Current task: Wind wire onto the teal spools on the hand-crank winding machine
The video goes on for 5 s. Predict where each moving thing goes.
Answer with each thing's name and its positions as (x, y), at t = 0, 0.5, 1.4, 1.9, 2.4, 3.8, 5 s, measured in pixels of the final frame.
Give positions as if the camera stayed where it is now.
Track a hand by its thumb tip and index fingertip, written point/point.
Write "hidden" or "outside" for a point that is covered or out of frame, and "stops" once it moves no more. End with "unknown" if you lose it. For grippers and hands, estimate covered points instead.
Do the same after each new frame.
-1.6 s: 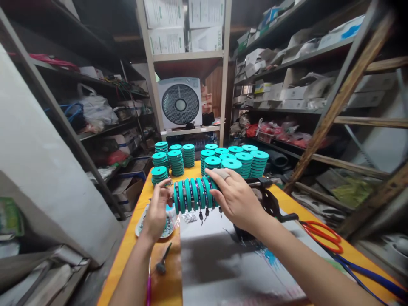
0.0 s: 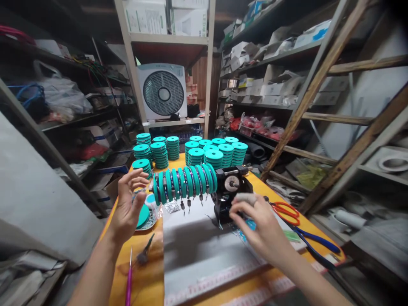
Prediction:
row of teal spools wound with line: (186, 183) (185, 182) (177, 182) (176, 183) (177, 183) (182, 183) (184, 182)
left hand: (146, 191)/(143, 171) (173, 209)/(162, 167) (170, 201)/(165, 175) (169, 203)/(164, 175) (167, 203)/(165, 175) (164, 206)/(161, 170) (162, 202)/(159, 176)
right hand: (234, 213)/(231, 211) (237, 231)/(236, 234) (169, 183)/(163, 180) (168, 187)/(161, 186) (173, 190)/(164, 192) (230, 209)/(221, 203) (224, 227)/(222, 228)

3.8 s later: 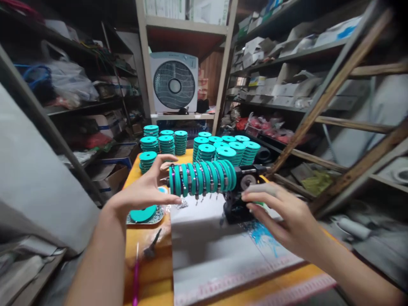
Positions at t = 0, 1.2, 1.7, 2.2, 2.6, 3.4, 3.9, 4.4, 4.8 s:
left hand: (183, 201)/(179, 163) (180, 197)/(176, 169) (182, 195)/(177, 166) (182, 196)/(176, 166) (181, 193)/(175, 166) (180, 197)/(173, 165) (179, 195)/(174, 167) stops
right hand: (253, 210)/(244, 203) (237, 227)/(234, 228) (233, 228)/(228, 229) (236, 233)/(232, 235) (180, 177)/(176, 179) (180, 178)/(174, 183) (181, 182)/(175, 187) (191, 192)/(173, 189) (198, 208)/(182, 194)

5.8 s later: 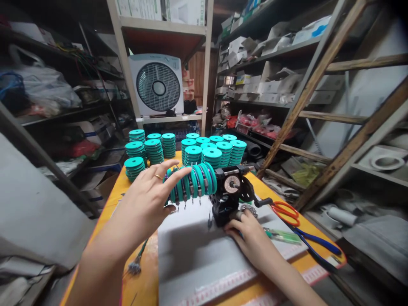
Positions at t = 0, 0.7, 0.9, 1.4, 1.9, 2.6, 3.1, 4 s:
left hand: (170, 200)/(189, 170) (175, 199)/(185, 160) (179, 207)/(197, 161) (185, 199)/(200, 164) (186, 200)/(198, 161) (186, 199)/(199, 166) (186, 200)/(198, 166) (187, 196)/(197, 167)
right hand: (230, 227)/(226, 231) (238, 206)/(236, 203) (220, 182)/(217, 183) (211, 171)/(210, 172) (212, 174)/(210, 177) (213, 181)/(207, 176) (216, 188)/(207, 178) (237, 233)/(236, 235)

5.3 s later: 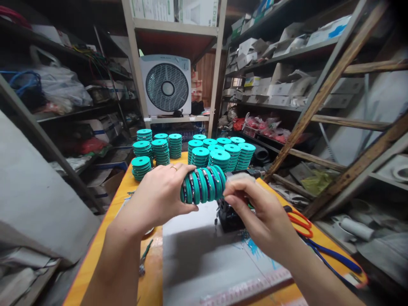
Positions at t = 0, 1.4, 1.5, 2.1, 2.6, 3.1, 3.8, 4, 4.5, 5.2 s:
left hand: (192, 203)/(195, 170) (194, 204)/(194, 170) (195, 204)/(196, 172) (193, 203)/(195, 171) (193, 203)/(195, 171) (192, 201)/(196, 171) (198, 201)/(205, 171) stops
right hand: (230, 196)/(227, 200) (206, 183)/(205, 188) (207, 185)/(205, 189) (208, 187)/(206, 192) (205, 188)/(206, 191) (204, 187)/(206, 191) (248, 244)/(245, 248) (247, 244)/(245, 251) (224, 193)/(221, 195) (219, 190)/(215, 192)

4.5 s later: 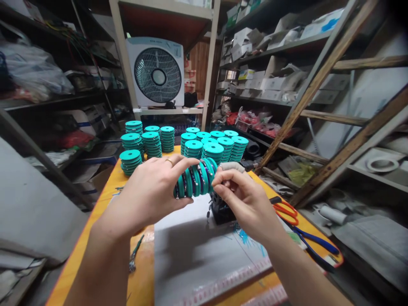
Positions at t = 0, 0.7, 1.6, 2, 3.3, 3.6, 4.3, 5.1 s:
left hand: (189, 195)/(197, 164) (188, 195)/(197, 164) (187, 193)/(198, 166) (186, 192)/(198, 165) (180, 201)/(186, 159) stops
right hand: (219, 186)/(215, 188) (213, 183)/(209, 185) (211, 186)/(207, 187) (210, 188)/(206, 188) (239, 229)/(238, 230) (235, 227)/(233, 228) (239, 226)/(234, 228) (256, 238)/(253, 244)

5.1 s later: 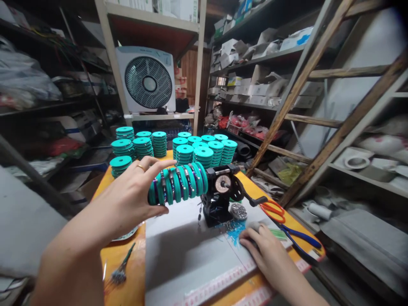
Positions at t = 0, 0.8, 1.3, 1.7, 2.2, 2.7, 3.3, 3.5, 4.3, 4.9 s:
row of teal spools wound with line: (178, 184) (165, 187) (166, 187) (166, 187) (166, 186) (166, 186) (173, 188) stops
left hand: (168, 204)/(175, 164) (167, 207)/(171, 171) (165, 208)/(171, 171) (167, 208)/(171, 172) (165, 208)/(170, 172) (166, 207)/(170, 173) (165, 207)/(169, 172) (167, 208)/(169, 170) (161, 206)/(168, 170) (159, 204)/(167, 170)
right hand: (244, 238)/(242, 244) (177, 188)/(175, 187) (176, 190)/(173, 191) (181, 191)/(177, 192) (182, 197)/(173, 195) (182, 195)/(174, 195) (218, 188)/(218, 189) (243, 222)/(242, 224) (223, 232)/(220, 234) (219, 238)/(217, 240)

